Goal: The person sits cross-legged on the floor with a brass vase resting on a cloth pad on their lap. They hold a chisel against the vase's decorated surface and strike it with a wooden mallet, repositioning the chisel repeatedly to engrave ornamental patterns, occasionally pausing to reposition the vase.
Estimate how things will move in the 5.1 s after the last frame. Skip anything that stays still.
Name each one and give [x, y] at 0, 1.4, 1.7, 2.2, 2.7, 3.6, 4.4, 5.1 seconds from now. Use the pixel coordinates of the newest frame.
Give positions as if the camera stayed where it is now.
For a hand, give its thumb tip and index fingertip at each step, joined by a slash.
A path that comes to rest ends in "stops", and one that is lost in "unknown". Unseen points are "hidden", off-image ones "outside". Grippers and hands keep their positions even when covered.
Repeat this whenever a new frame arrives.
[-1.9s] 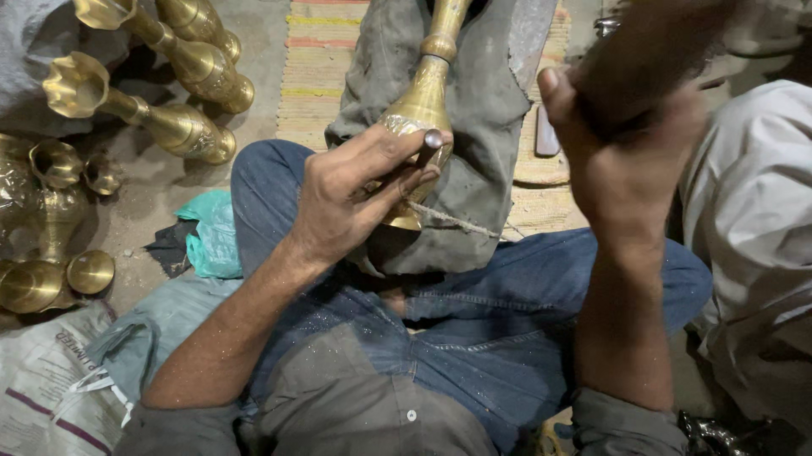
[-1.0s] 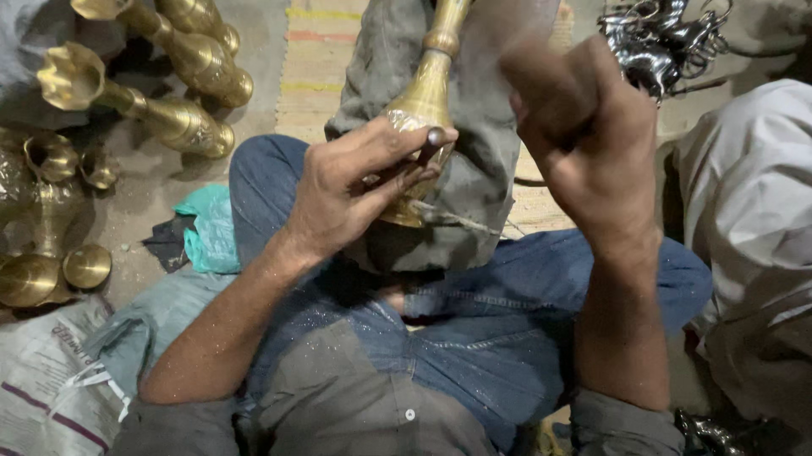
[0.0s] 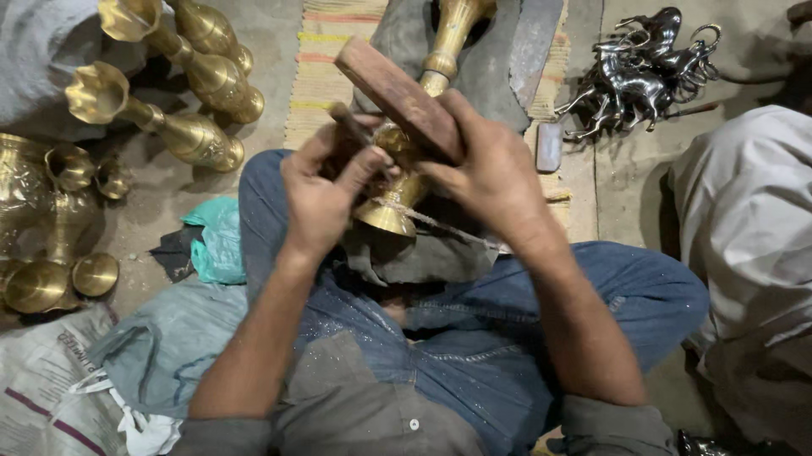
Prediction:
engraved brass vase: [416, 133] [432, 91] [432, 91] [432, 91] [426, 103] [435, 80] stops
steel chisel: [362, 136] [401, 161] [400, 165] [383, 110] [365, 55] [441, 158] [438, 166] [439, 166]
wooden block mallet: [412, 108] [493, 107] [478, 129] [460, 134] [466, 138] [475, 97] [492, 127] [495, 130]
left hand: [381, 152]/[378, 122] [416, 184]/[408, 147] [411, 185]/[402, 150] [405, 181]/[397, 166] [369, 58]/[370, 31] [434, 192]/[439, 151] [431, 189]/[434, 153] [432, 191]/[442, 158]
right hand: [418, 164]/[439, 107] [520, 127]/[535, 105] [512, 131]/[533, 104] [476, 150]/[507, 126] [433, 183]/[470, 144] [507, 118]/[510, 76] [521, 134]/[544, 114] [531, 130]/[551, 101]

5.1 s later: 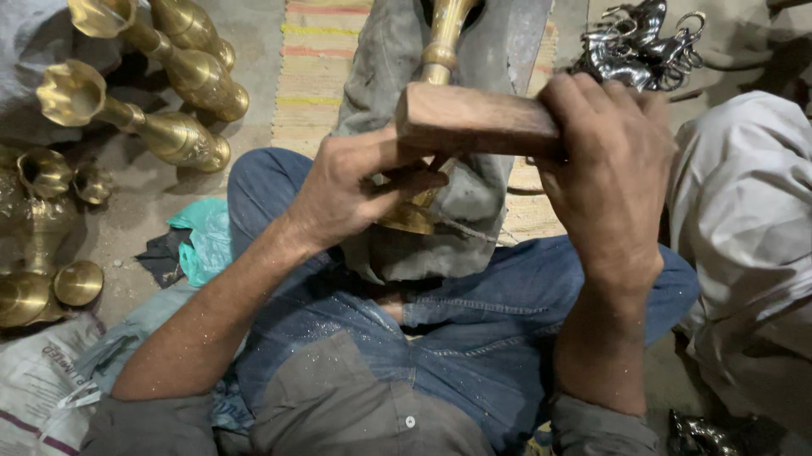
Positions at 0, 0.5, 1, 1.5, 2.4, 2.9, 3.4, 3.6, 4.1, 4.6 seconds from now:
steel chisel: [438, 162] [440, 159] [445, 151] [443, 149] [430, 148] [427, 153] [434, 142] [431, 150] [437, 140] [436, 142]
wooden block mallet: [495, 124] [502, 119] [527, 95] [550, 77] [519, 110] [497, 116] [513, 105] [506, 114] [542, 85] [510, 104]
left hand: [431, 188]/[441, 154] [432, 185]/[448, 148] [432, 184]/[442, 146] [427, 183]/[440, 143] [421, 180]/[432, 137] [424, 177]/[430, 146] [426, 174]/[439, 134] [427, 172]/[440, 135] [425, 168]/[446, 130] [428, 172]/[449, 124]
right hand: [531, 123]/[552, 94] [531, 130]/[554, 106] [539, 120]/[552, 102] [521, 117]/[550, 91] [532, 114]/[557, 107] [543, 120]/[559, 103] [532, 114]/[555, 88] [538, 120]/[552, 94] [538, 108]/[555, 95] [526, 113]/[555, 86]

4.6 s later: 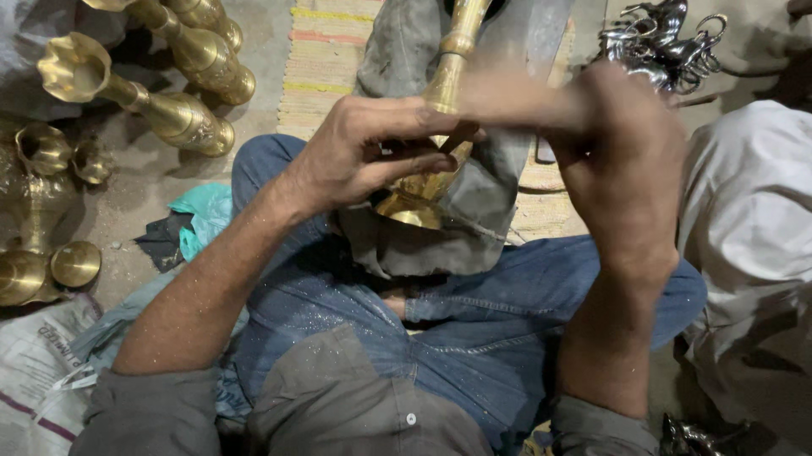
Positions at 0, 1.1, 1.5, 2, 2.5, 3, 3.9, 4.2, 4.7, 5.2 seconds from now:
steel chisel: [454, 139] [446, 145] [451, 136] [440, 139] [445, 131] [357, 48] [449, 129] [449, 124] [458, 129] [455, 137]
wooden block mallet: [533, 104] [526, 111] [534, 105] [528, 112] [572, 80] [483, 90] [554, 68] [540, 90] [609, 75] [540, 109]
left hand: [444, 170]/[469, 122] [435, 167]/[458, 138] [436, 164]/[464, 129] [431, 157]/[453, 131] [429, 159]/[461, 128] [373, 65]/[376, 26] [440, 168]/[447, 123] [444, 163]/[450, 121] [445, 165]/[463, 118] [447, 162]/[467, 123]
right hand: [549, 114]/[582, 88] [544, 117]/[581, 93] [549, 120]/[581, 101] [554, 111]/[581, 102] [547, 115]/[577, 105] [461, 149]/[501, 105] [544, 119]/[580, 80] [572, 124]/[600, 85] [563, 124]/[603, 101] [580, 135]/[599, 115]

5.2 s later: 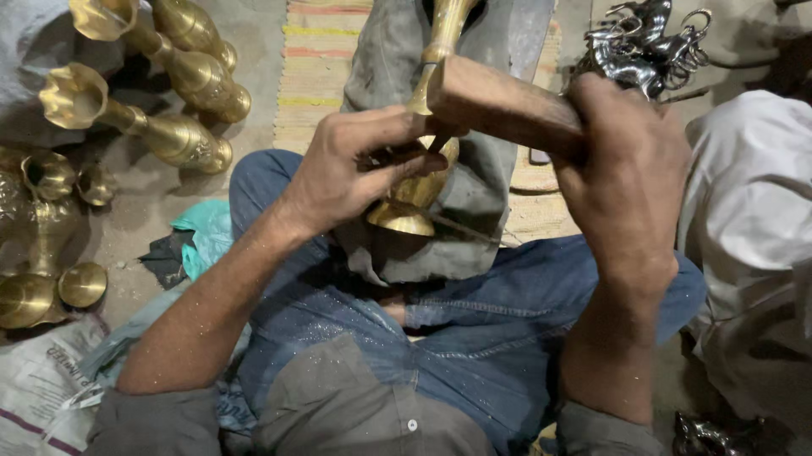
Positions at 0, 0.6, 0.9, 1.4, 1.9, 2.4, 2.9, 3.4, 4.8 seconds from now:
steel chisel: [438, 142] [436, 142] [421, 138] [395, 121] [428, 118] [431, 118] [427, 113] [435, 122] [439, 112]
wooden block mallet: [520, 110] [517, 110] [506, 113] [510, 74] [507, 41] [532, 52] [534, 17] [513, 71] [540, 21]
left hand: [432, 167]/[448, 128] [435, 163]/[449, 133] [420, 160]/[434, 118] [418, 144]/[403, 100] [433, 152]/[426, 107] [443, 144]/[435, 99] [438, 145]/[424, 100] [444, 139]/[436, 99] [447, 148]/[442, 97]
right hand: [562, 133]/[578, 113] [544, 123]/[572, 101] [545, 127]/[573, 103] [535, 110]/[555, 84] [543, 33]/[556, 3] [577, 34]/[589, 11] [546, 62]/[573, 20] [538, 76]/[567, 43] [527, 76]/[550, 38]

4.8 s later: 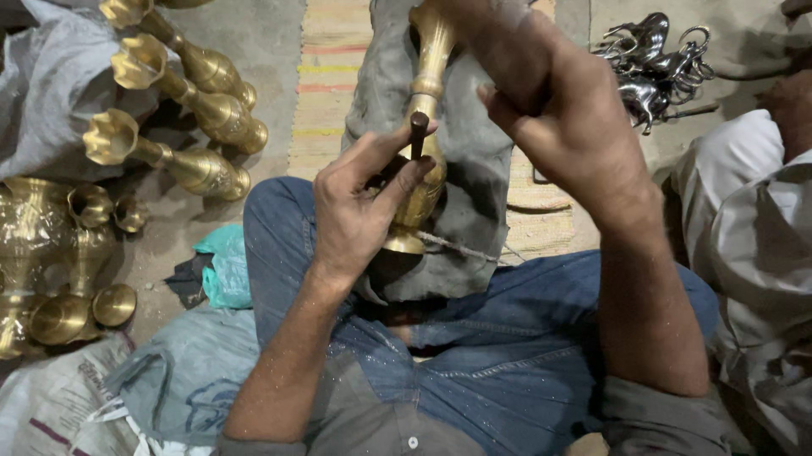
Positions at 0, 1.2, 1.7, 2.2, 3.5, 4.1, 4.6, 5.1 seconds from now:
engraved brass vase: [424, 111] [424, 111] [424, 111] [424, 111] [396, 130] [401, 130] [418, 126] [418, 126]
steel chisel: [417, 137] [422, 149] [424, 142] [426, 143] [340, 147] [353, 149] [423, 152] [442, 154]
wooden block mallet: [505, 51] [469, 97] [481, 61] [524, 59] [488, 216] [384, 276] [507, 23] [494, 97]
left hand: [427, 169]/[419, 124] [428, 173]/[427, 136] [430, 179]/[429, 131] [427, 181]/[427, 134] [353, 153]/[354, 120] [360, 149]/[362, 123] [426, 184]/[426, 139] [435, 186]/[439, 146]
right hand: [499, 101]/[515, 65] [489, 97]/[513, 81] [497, 99]/[513, 60] [485, 106]/[505, 75] [463, 257]/[480, 201] [411, 270]/[396, 236] [521, 99]/[550, 44] [523, 133]/[536, 87]

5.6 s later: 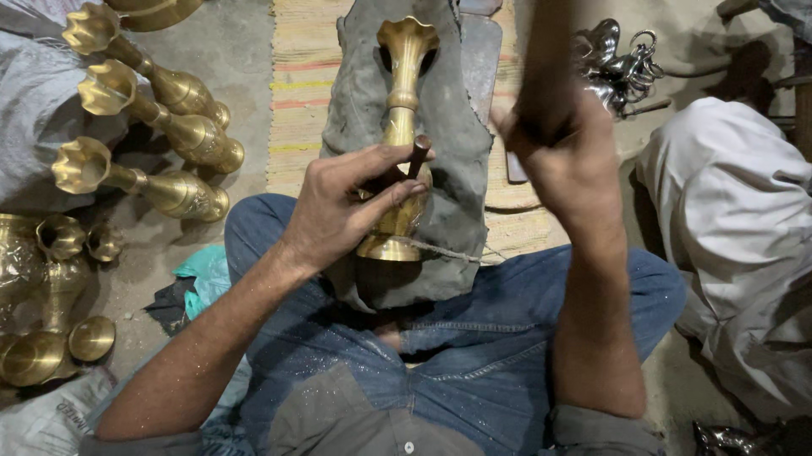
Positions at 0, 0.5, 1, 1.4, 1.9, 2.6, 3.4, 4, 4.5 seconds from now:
wooden block mallet: [551, 70] [471, 120] [468, 128] [466, 127] [488, 104] [541, 82] [510, 97] [486, 114] [545, 83]
left hand: [416, 192]/[425, 150] [418, 192]/[426, 152] [411, 189]/[421, 151] [410, 188]/[420, 152] [412, 184]/[425, 144] [412, 184]/[425, 146] [413, 186]/[426, 150] [405, 184]/[422, 145] [402, 182]/[422, 143]
right hand: [498, 127]/[516, 125] [500, 137]/[523, 123] [507, 146]/[511, 121] [513, 147]/[510, 129] [498, 132]/[516, 115] [498, 134]/[524, 118] [499, 127]/[520, 113] [503, 131]/[517, 114] [491, 129]/[511, 108]

